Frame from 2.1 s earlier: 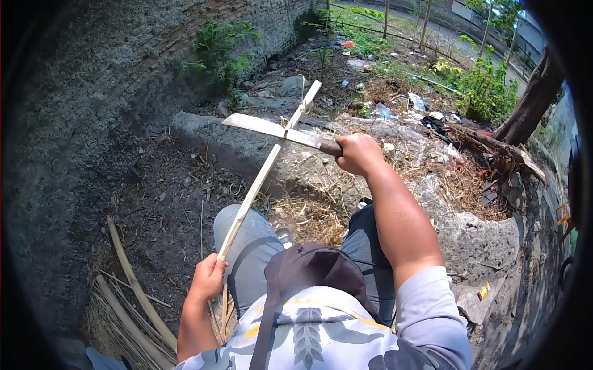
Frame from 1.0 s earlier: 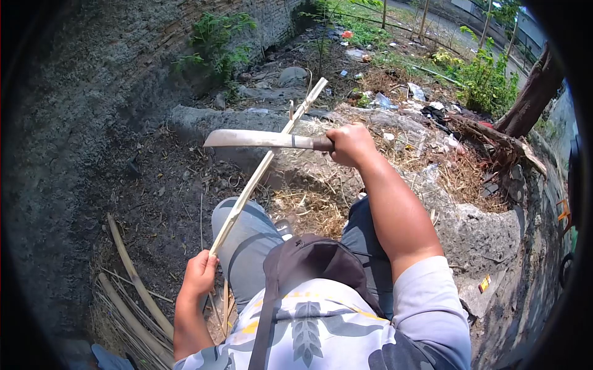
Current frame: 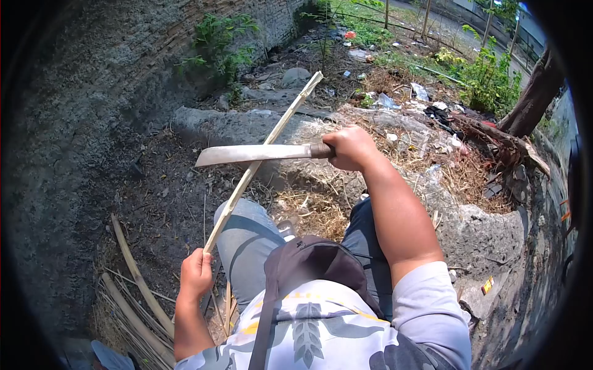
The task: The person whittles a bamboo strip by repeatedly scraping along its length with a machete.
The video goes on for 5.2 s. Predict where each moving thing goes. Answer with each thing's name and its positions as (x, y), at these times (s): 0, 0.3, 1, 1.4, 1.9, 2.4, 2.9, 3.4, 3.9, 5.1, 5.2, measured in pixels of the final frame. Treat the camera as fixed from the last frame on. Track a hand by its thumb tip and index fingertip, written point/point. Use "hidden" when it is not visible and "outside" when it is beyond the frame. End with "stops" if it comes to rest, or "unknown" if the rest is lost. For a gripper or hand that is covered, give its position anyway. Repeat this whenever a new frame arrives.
machete with dark handle: (272, 152) (284, 125) (272, 145) (292, 113) (271, 131) (285, 111) (261, 155) (378, 93) (303, 80) (283, 128) (267, 147)
pale bamboo strip: (252, 170) (252, 178) (252, 175) (249, 175) (250, 175) (252, 184) (252, 175) (226, 177) (249, 174) (247, 187) (245, 187)
left hand: (207, 254)/(208, 260) (209, 263)/(211, 271) (213, 261)/(214, 267) (210, 260)/(212, 267) (215, 263)/(216, 271) (217, 273)/(219, 282) (218, 266)/(222, 276) (200, 277)/(204, 286) (210, 264)/(210, 271) (207, 268)/(206, 270) (206, 266)/(205, 268)
right hand: (335, 155)/(331, 148) (338, 148)/(337, 142) (334, 155)/(334, 150) (346, 139)/(345, 132) (331, 144)/(331, 139) (341, 135)/(342, 129) (325, 158)/(324, 151) (372, 128)/(374, 131) (340, 130)/(348, 126) (342, 148)/(339, 140) (329, 153)/(328, 147)

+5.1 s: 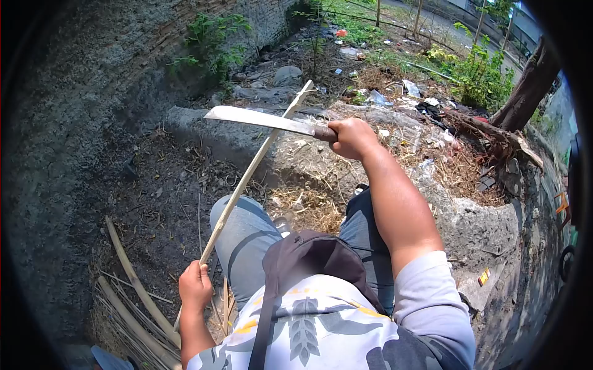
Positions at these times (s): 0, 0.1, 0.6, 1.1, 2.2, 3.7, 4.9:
machete with dark handle: (278, 123) (262, 142) (294, 110) (295, 97) (329, 82) (242, 165) (291, 89)
pale bamboo strip: (243, 183) (241, 183) (236, 194) (227, 191) (233, 194) (256, 148) (260, 158)
left hand: (204, 265)/(203, 268) (203, 264)/(203, 266) (196, 274)/(195, 278) (187, 274)/(188, 276) (187, 280)/(187, 282) (234, 206)/(237, 213) (237, 216)/(239, 224)
right hand: (336, 142)/(333, 135) (324, 148)/(322, 141) (342, 138)/(342, 131) (347, 130)/(344, 124) (354, 122)/(355, 117) (306, 158)/(307, 152) (337, 128)/(334, 121)

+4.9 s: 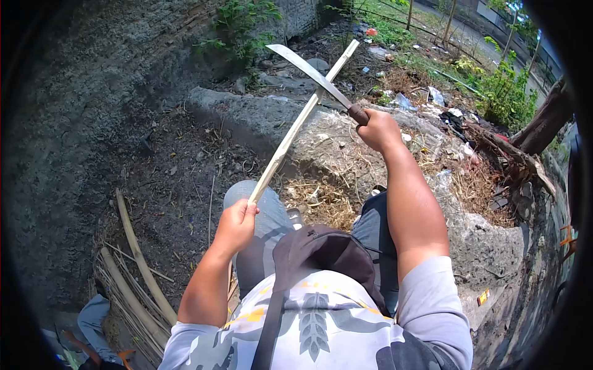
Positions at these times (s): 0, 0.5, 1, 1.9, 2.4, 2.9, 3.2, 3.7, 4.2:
machete with dark handle: (322, 81) (274, 137) (294, 106) (249, 160) (261, 149) (245, 152) (263, 150) (290, 109) (270, 134)
pale bamboo strip: (284, 146) (293, 150) (276, 151) (255, 157) (262, 155) (257, 136) (268, 138) (268, 159) (270, 151)
left hand: (253, 203)/(255, 211) (257, 213)/(258, 221) (246, 220)/(251, 228) (224, 235)/(229, 241) (230, 229)/(236, 236) (236, 210)/(243, 219) (247, 206)/(253, 215) (246, 226)/(250, 234) (248, 222)/(255, 232)
right hand: (364, 126)/(362, 119) (339, 148)/(339, 142) (342, 142)/(347, 134) (318, 159)/(316, 151) (331, 151)/(332, 145) (313, 162)/(315, 151) (327, 155)/(330, 147) (341, 146)/(343, 140) (331, 157)/(333, 150)

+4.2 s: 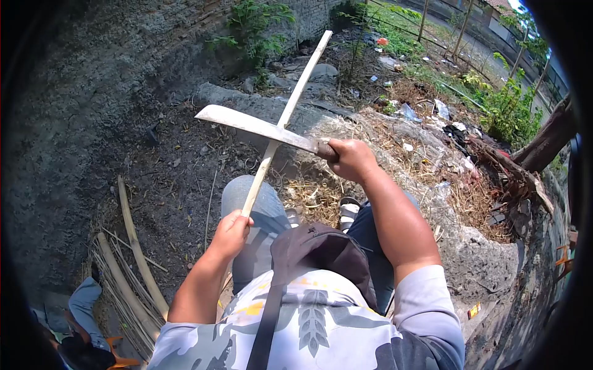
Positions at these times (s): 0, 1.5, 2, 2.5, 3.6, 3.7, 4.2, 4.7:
machete with dark handle: (274, 132) (263, 169) (266, 161) (268, 148) (290, 124) (294, 121) (296, 122) (301, 116)
pale bamboo strip: (272, 148) (283, 146) (282, 136) (282, 135) (284, 151) stops
left hand: (246, 214)/(251, 225) (255, 208)/(260, 216) (256, 201)/(262, 208) (242, 234)/(239, 244) (241, 223)/(235, 232) (240, 228)/(235, 236) (232, 229)/(230, 235) (237, 228)/(236, 234)
right hand: (331, 159)/(333, 152) (323, 171)/(325, 164) (328, 167)/(332, 158) (337, 156)/(338, 150) (347, 148)/(350, 141) (348, 149)/(350, 142) (352, 147)/(353, 142) (352, 146)/(353, 140)

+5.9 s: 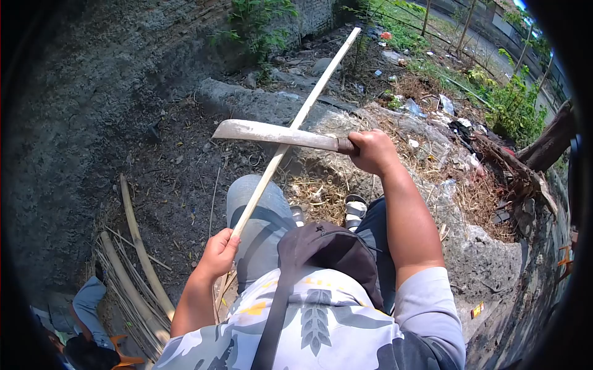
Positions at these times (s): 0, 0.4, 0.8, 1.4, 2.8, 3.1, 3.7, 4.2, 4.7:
machete with dark handle: (291, 137) (290, 139) (330, 97) (307, 113) (320, 110) (291, 151) (293, 134) (314, 108) (360, 87)
pale bamboo strip: (280, 154) (290, 165) (291, 170) (281, 161) (284, 167) (280, 166) (269, 149) (273, 166) (259, 172)
left hand: (238, 236)/(239, 243) (244, 243)/(244, 251) (228, 254)/(229, 262) (215, 248)/(215, 260) (220, 254)/(220, 262) (215, 251)/(216, 260) (216, 235)/(216, 243) (209, 256)/(204, 262) (190, 267)/(185, 275)
right hand: (353, 151)/(354, 145) (351, 157)/(349, 150) (361, 143)/(363, 136) (359, 146)/(359, 139) (366, 149)/(366, 142) (348, 156)/(351, 152) (349, 159)/(351, 151) (353, 149)/(356, 143) (377, 136)/(382, 132)

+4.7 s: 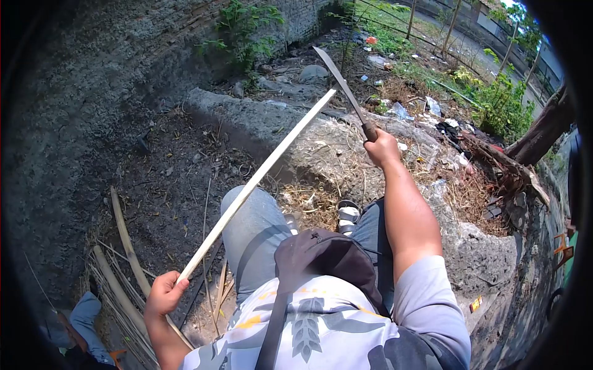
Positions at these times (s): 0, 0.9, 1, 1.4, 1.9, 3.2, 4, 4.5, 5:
machete with dark handle: (349, 94) (290, 130) (311, 115) (266, 166) (263, 163) (300, 118) (339, 95) (322, 113) (284, 133)
pale bamboo strip: (253, 182) (269, 175) (264, 177) (269, 177) (275, 174) (273, 169) (268, 175) (252, 181) (267, 166)
left hand: (188, 280)/(183, 288) (212, 256)/(203, 263) (209, 257)/(200, 264) (223, 251)/(217, 254) (236, 243)/(228, 250) (217, 252)/(212, 255) (208, 263)/(202, 267) (198, 261)/(192, 266) (215, 250)/(210, 253)
right hand: (368, 142)/(372, 137) (345, 159)/(346, 152) (349, 153)/(352, 146) (328, 172)/(328, 165) (326, 171)/(328, 165) (353, 149)/(354, 144) (364, 141)/(370, 138) (359, 153)/(356, 147) (341, 162)/(341, 153)

